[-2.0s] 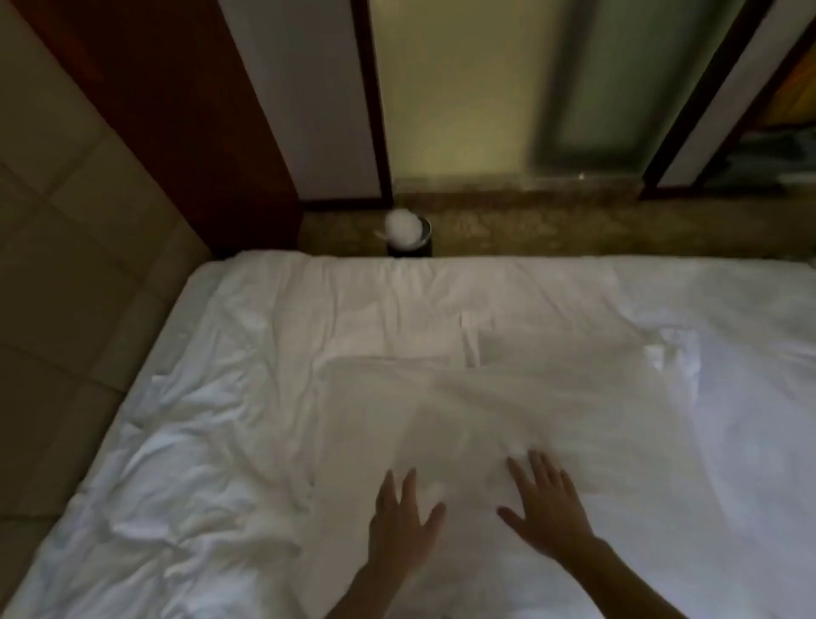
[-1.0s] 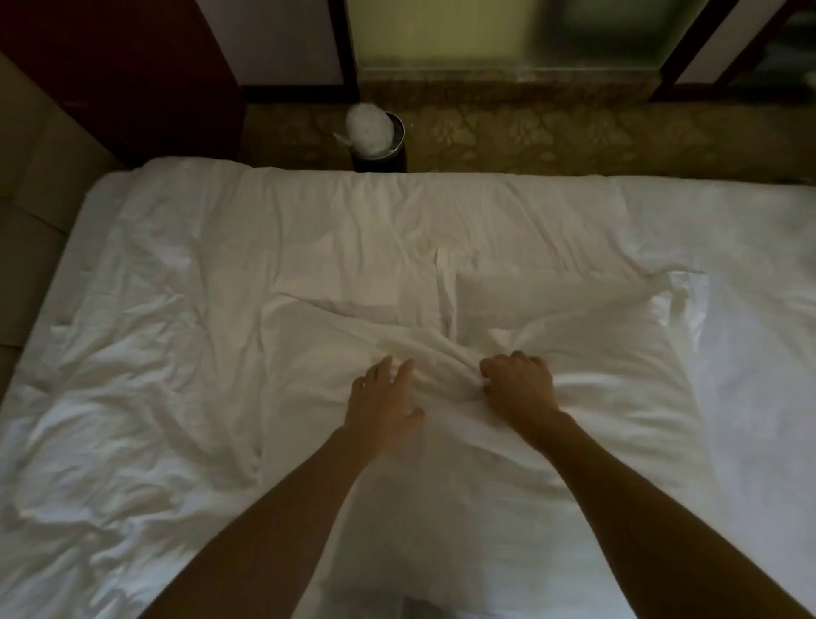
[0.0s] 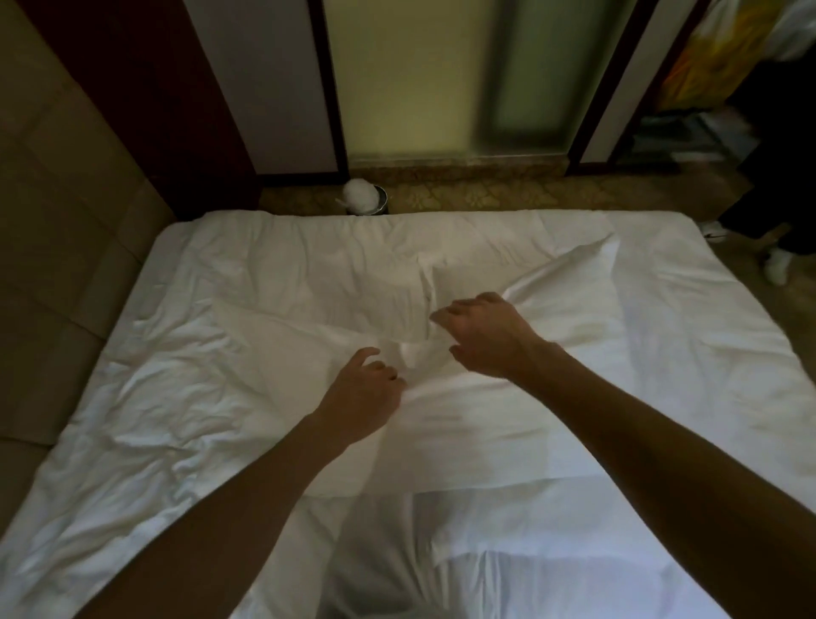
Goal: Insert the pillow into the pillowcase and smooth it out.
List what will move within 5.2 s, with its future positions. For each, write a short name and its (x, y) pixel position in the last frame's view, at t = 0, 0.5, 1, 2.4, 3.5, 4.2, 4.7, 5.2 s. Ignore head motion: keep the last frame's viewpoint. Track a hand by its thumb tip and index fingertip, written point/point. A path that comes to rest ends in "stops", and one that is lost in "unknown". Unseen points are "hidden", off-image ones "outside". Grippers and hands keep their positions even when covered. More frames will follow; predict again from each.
white pillow: (440, 402) (434, 439) (422, 443) (412, 437) (437, 443) (441, 459) (473, 453) (447, 458)
left hand: (389, 395)/(388, 400) (390, 470)/(378, 471) (344, 422)/(347, 406) (271, 424)/(283, 422) (194, 452)/(171, 442) (241, 418)/(185, 396) (337, 431)/(324, 406) (381, 436)/(386, 387)
right hand: (452, 341)/(434, 317) (440, 422)/(437, 393) (469, 413)/(460, 396) (393, 398)/(390, 376) (324, 412)/(342, 410) (323, 412)/(345, 409) (318, 421)/(341, 404) (510, 399)/(536, 385)

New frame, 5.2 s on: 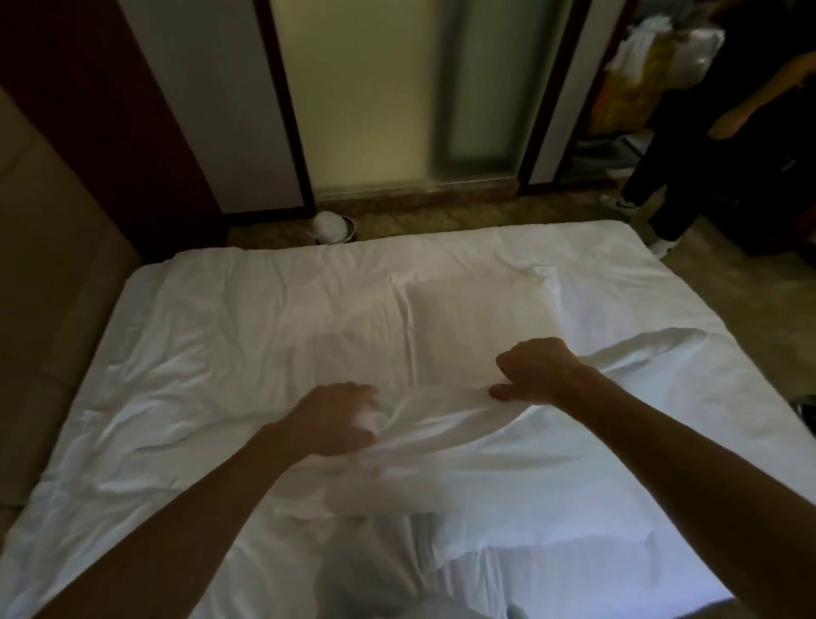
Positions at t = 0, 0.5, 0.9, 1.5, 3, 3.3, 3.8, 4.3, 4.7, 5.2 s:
white pillow: (440, 447) (400, 442) (417, 445) (405, 447) (436, 429) (441, 430) (299, 414) (78, 562) outside (47, 617)
left hand: (378, 432)/(378, 389) (580, 435)/(572, 383) (569, 429)/(586, 377) (559, 445)/(579, 396) (310, 422)/(315, 407) (307, 443)/(308, 426) (146, 452)/(140, 441) outside outside outside
right hand: (489, 385)/(511, 371) (583, 388)/(620, 382) (675, 433)/(685, 429) (575, 381)/(577, 345) (499, 380)/(494, 376) (501, 373)/(495, 379) (383, 318)/(368, 312) (168, 400)/(150, 405) (110, 438)/(94, 442) (126, 435)/(102, 421)

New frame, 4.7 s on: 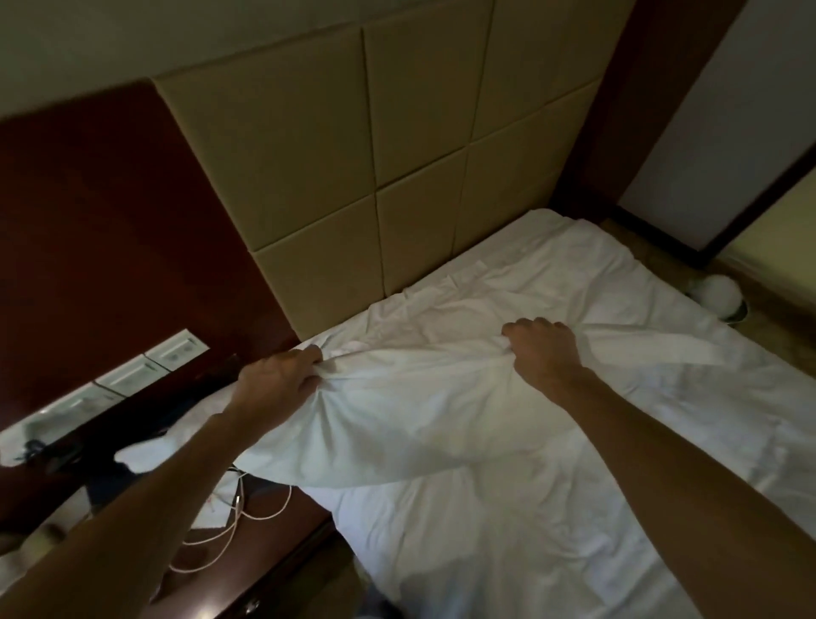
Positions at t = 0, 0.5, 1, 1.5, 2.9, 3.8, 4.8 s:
white pillow: (414, 408) (417, 408) (413, 419) (372, 316) (329, 265) (334, 280) (338, 265)
left hand: (317, 381)/(316, 365) (295, 387)/(287, 369) (271, 446)/(269, 424) (238, 317)/(222, 313) (228, 270)/(219, 270) (288, 306)/(277, 282) (301, 237)/(303, 216)
right hand: (526, 348)/(511, 338) (529, 353)/(519, 326) (539, 346)/(519, 336) (493, 229)/(476, 224) (404, 183)/(395, 181) (386, 249)/(378, 232) (337, 231)/(360, 212)

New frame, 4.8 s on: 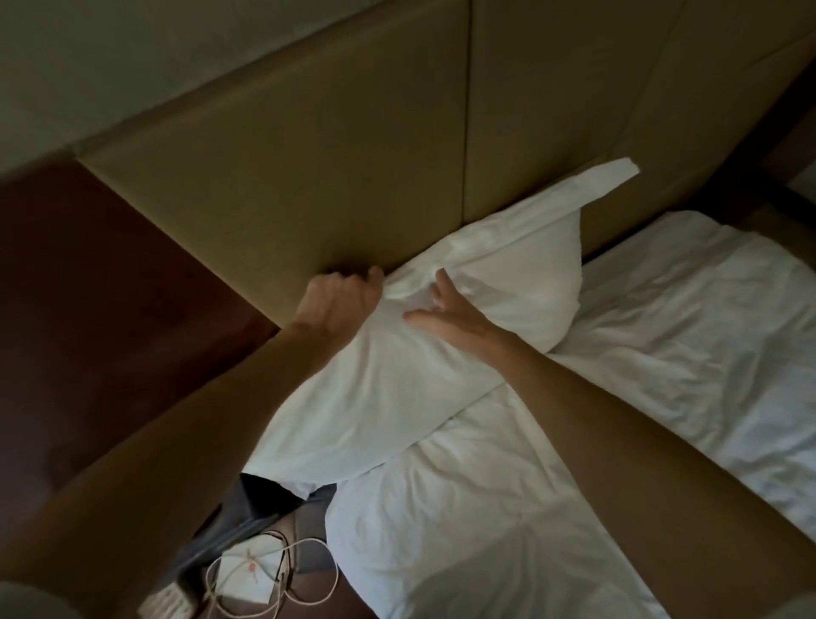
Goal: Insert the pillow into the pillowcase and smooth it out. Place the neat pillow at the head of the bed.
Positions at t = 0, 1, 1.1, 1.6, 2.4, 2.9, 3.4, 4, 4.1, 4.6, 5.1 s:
white pillow: (402, 357) (402, 360) (401, 357) (408, 356) (411, 362) (420, 353) (384, 360) stops
left hand: (354, 312)/(357, 280) (376, 413)/(377, 354) (375, 405)/(369, 345) (383, 416)/(386, 371) (342, 405)/(361, 360) (263, 451)/(251, 394) (319, 443)/(325, 387) (497, 402)/(519, 357) (527, 420)/(553, 377) (656, 595)/(688, 545) outside
right hand: (403, 312)/(437, 268) (393, 290)/(396, 301) (394, 288)/(397, 297) (411, 313)/(419, 310) (463, 313)/(456, 331) (321, 376)/(308, 353) (412, 352)/(386, 309) (640, 419)/(635, 362) (684, 459)/(682, 401) outside outside

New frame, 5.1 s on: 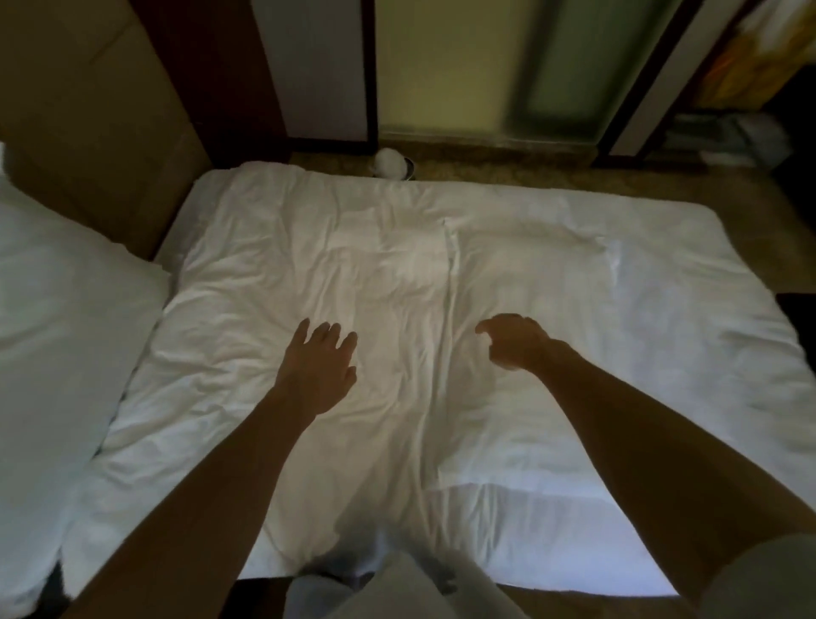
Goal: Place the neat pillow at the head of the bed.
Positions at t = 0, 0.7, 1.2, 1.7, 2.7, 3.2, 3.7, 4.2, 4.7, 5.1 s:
white pillow: (535, 357) (535, 357) (535, 357) (535, 357) (554, 334) (600, 338) (636, 323) (642, 358) (638, 367) (627, 364)
left hand: (351, 366)/(349, 331) (497, 402)/(496, 371) (482, 395)/(476, 369) (558, 391)/(546, 367) (578, 355)/(570, 336) (586, 320)/(586, 298) (582, 269)/(620, 245) (615, 313)/(634, 304) (655, 353)/(681, 357) (622, 324)/(631, 324)
right hand: (501, 347)/(477, 324) (650, 475)/(634, 443) (645, 437)/(635, 413) (669, 401)/(662, 393) (624, 375)/(628, 382) (649, 319)/(653, 321) (648, 283)/(633, 274) (691, 378)/(687, 378) (685, 412)/(682, 412) (698, 401)/(695, 400)

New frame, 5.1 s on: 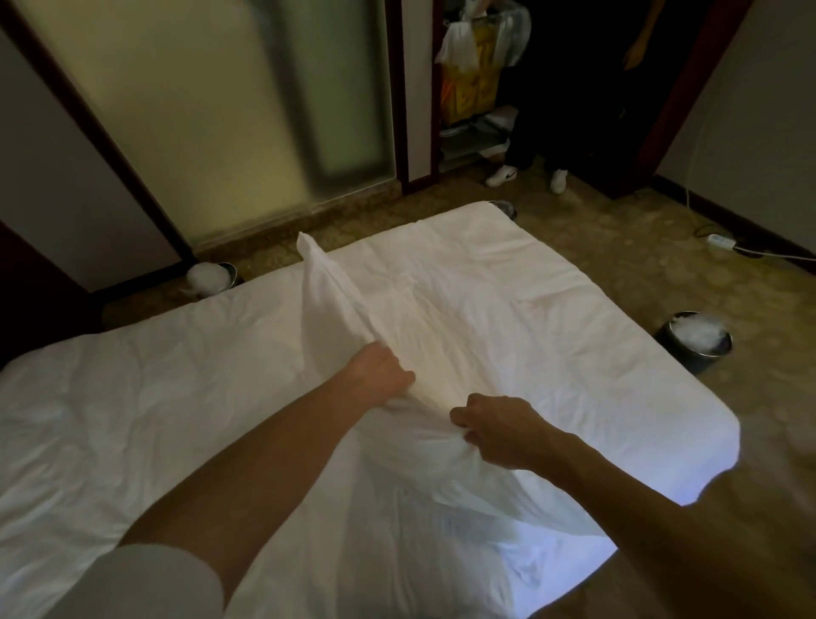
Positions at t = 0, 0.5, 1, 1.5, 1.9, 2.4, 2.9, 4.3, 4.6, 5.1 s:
white pillow: (414, 415) (417, 418) (383, 411) (290, 416) (300, 433) (286, 448) (306, 466) (304, 427) (299, 428) (307, 410)
left hand: (391, 382)/(403, 373) (373, 364)/(392, 353) (317, 330)/(316, 328) (194, 369)/(197, 365) (169, 477)/(169, 471) (90, 530)/(104, 519) (106, 499)/(116, 483) (27, 517)/(3, 478) (56, 467)/(57, 463) (208, 447)/(181, 403)
right hand: (465, 429)/(464, 429) (484, 389)/(471, 367) (434, 313)/(431, 313) (334, 324)/(322, 318) (327, 343)/(315, 337) (311, 375)/(308, 366) (203, 463)/(237, 451) (294, 399)/(273, 393) (299, 399)/(277, 390) (353, 380)/(334, 370)

